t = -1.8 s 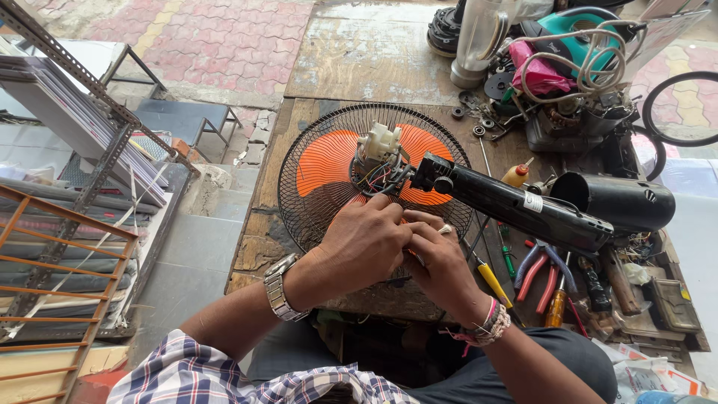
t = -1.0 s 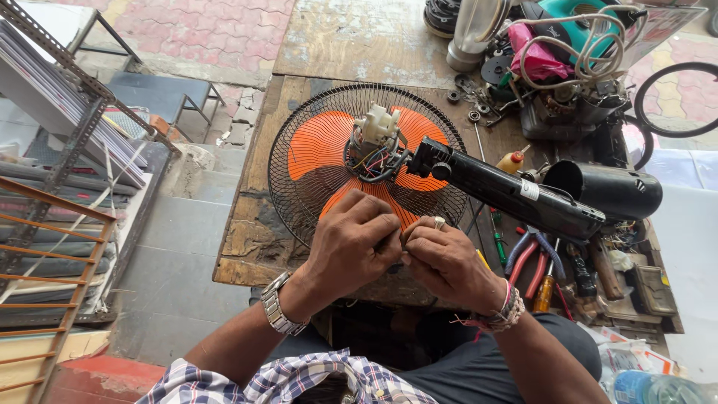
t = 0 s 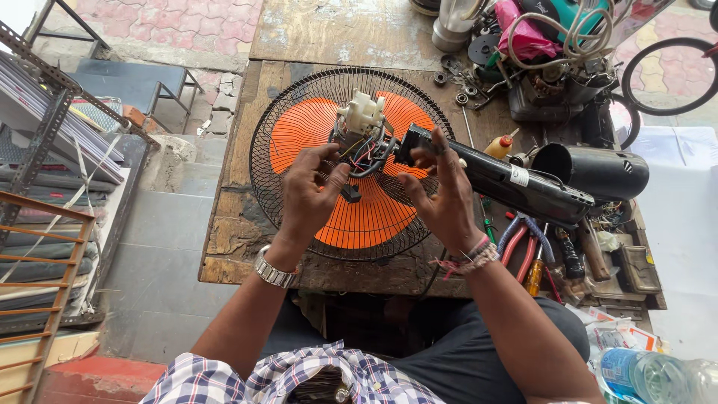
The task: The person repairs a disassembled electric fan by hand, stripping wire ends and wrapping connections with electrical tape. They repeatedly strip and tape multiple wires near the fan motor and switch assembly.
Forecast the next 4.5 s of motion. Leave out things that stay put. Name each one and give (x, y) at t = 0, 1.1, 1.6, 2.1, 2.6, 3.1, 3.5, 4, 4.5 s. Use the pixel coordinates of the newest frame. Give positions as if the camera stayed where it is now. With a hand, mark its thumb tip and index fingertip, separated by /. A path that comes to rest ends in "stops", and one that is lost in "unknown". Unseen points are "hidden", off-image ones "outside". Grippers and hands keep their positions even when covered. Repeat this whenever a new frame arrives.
strip of black tape: hidden (407, 148) (419, 150) (421, 149) (424, 153) (419, 141) (413, 152) (423, 147) hidden
bundle of fan motor wires: (366, 153) (390, 160) (396, 159) (398, 162) stops
left hand: (345, 166)/(338, 150) (382, 179)/(391, 152) (396, 165)/(392, 152) (393, 174)/(393, 163) (397, 169)/(395, 167) stops
right hand: (400, 180)/(439, 130) (396, 168)/(425, 120) (404, 166)/(427, 136) (403, 165)/(424, 142) (424, 171)/(437, 139) (409, 156)/(419, 140) (405, 164)/(417, 135) (415, 166)/(430, 126) (409, 173)/(411, 145)

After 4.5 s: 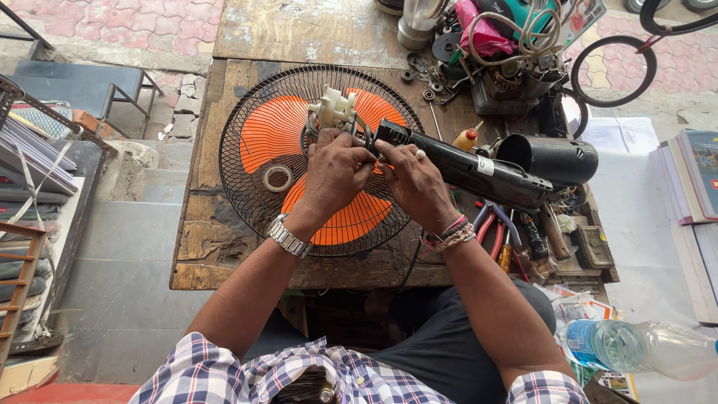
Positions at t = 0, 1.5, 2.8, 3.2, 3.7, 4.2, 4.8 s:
bundle of fan motor wires: (376, 159) (375, 160) (364, 151) stops
left hand: (372, 167)/(369, 163) (370, 169)/(369, 163) (359, 151)/(358, 146) (367, 159)/(363, 153) (369, 156)/(364, 153) (370, 162)/(367, 158) (369, 163)/(365, 159)
right hand: (382, 168)/(383, 140) (378, 165)/(379, 145) (366, 168)/(389, 134) (378, 159)/(390, 129) (376, 157)/(384, 130) (378, 157)/(384, 132) (376, 158)/(393, 117)

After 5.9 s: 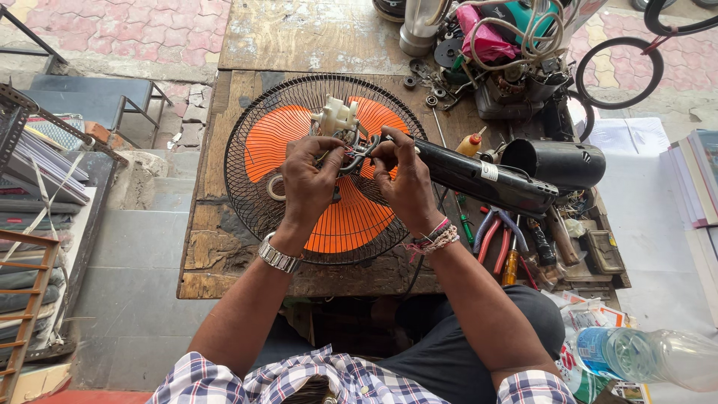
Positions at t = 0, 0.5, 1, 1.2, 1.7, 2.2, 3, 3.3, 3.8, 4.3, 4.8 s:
bundle of fan motor wires: (357, 154) (370, 148) (368, 149) (366, 150) (368, 151) (362, 158) (368, 153) stops
left hand: (343, 150)/(342, 146) (365, 152)/(365, 135) (370, 157)/(364, 112) (370, 159)/(368, 116) (372, 161)/(360, 157) (359, 171)/(355, 164) (362, 160)/(362, 150) (363, 161)/(364, 154) (367, 161)/(368, 155) stops
right hand: (376, 162)/(387, 130) (385, 153)/(405, 117) (372, 153)/(398, 115) (373, 153)/(395, 119) (371, 154)/(394, 127) (365, 162)/(388, 135) (379, 156)/(405, 132) (378, 157)/(405, 134) (421, 169)/(401, 137) (388, 154)/(395, 112) (382, 181)/(380, 145)

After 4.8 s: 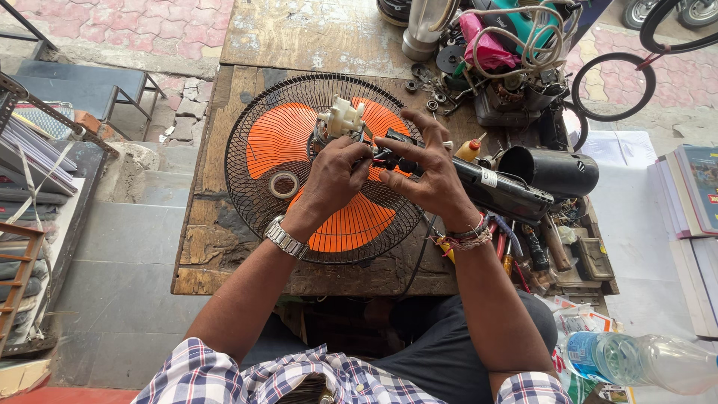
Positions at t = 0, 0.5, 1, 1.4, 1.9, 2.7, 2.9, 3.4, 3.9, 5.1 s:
strip of black tape: (388, 154) (388, 140) (384, 145) (384, 141) (383, 143) (390, 138) (392, 138) (388, 139) (381, 133) (377, 152)
right hand: (382, 182)/(381, 146) (383, 161)/(389, 121) (376, 162)/(388, 121) (378, 158)/(393, 117) (377, 161)/(386, 120) (379, 159)/(391, 118) (380, 158)/(393, 118) (376, 157)/(394, 116) (386, 159)/(425, 109) (378, 166)/(383, 144)

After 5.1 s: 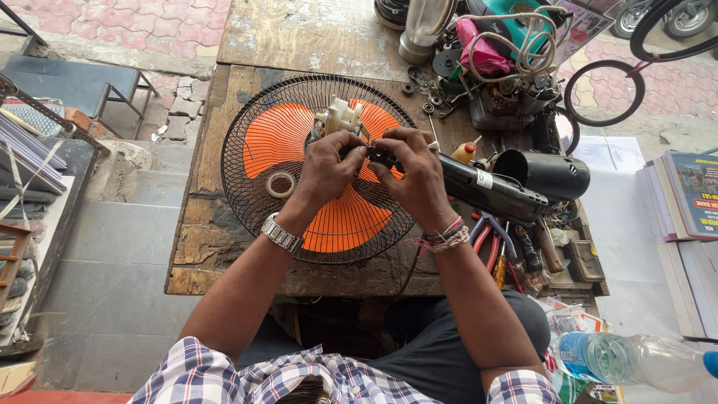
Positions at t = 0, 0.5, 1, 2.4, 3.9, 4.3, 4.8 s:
left hand: (364, 148)/(365, 148) (366, 150)/(365, 147) (368, 157)/(366, 154) (365, 151)/(363, 151) (366, 164)/(363, 163) (366, 170)/(369, 161) (364, 158)/(366, 156)
right hand: (374, 167)/(380, 146) (390, 162)/(384, 172) (384, 152)/(381, 158) (387, 182)/(375, 171) (375, 167)/(377, 157) (371, 170)/(380, 168) (375, 168)/(378, 149)

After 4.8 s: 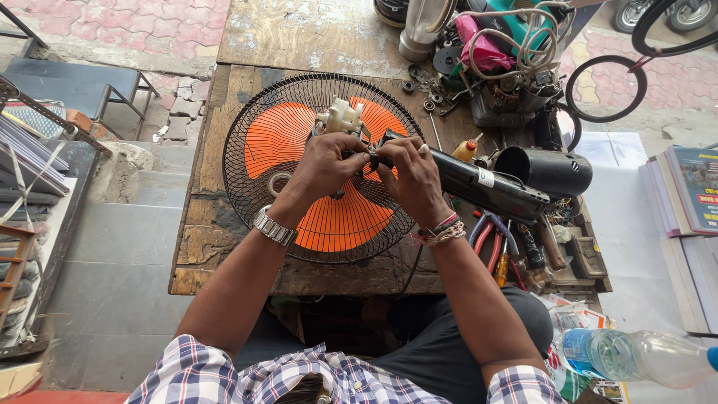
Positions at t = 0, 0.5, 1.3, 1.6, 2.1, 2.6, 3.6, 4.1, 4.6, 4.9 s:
strip of black tape: (374, 160) (387, 145) (378, 161) (378, 160) (379, 157) hidden hidden hidden hidden hidden
right hand: (376, 166)/(380, 148) (395, 146)/(399, 141) (383, 159)/(384, 161) (376, 168)/(375, 155) (381, 158)/(390, 149) (372, 171)/(381, 171) (374, 161)/(376, 154) (375, 165)/(387, 146) (378, 160)/(395, 150) (377, 160)/(392, 151)

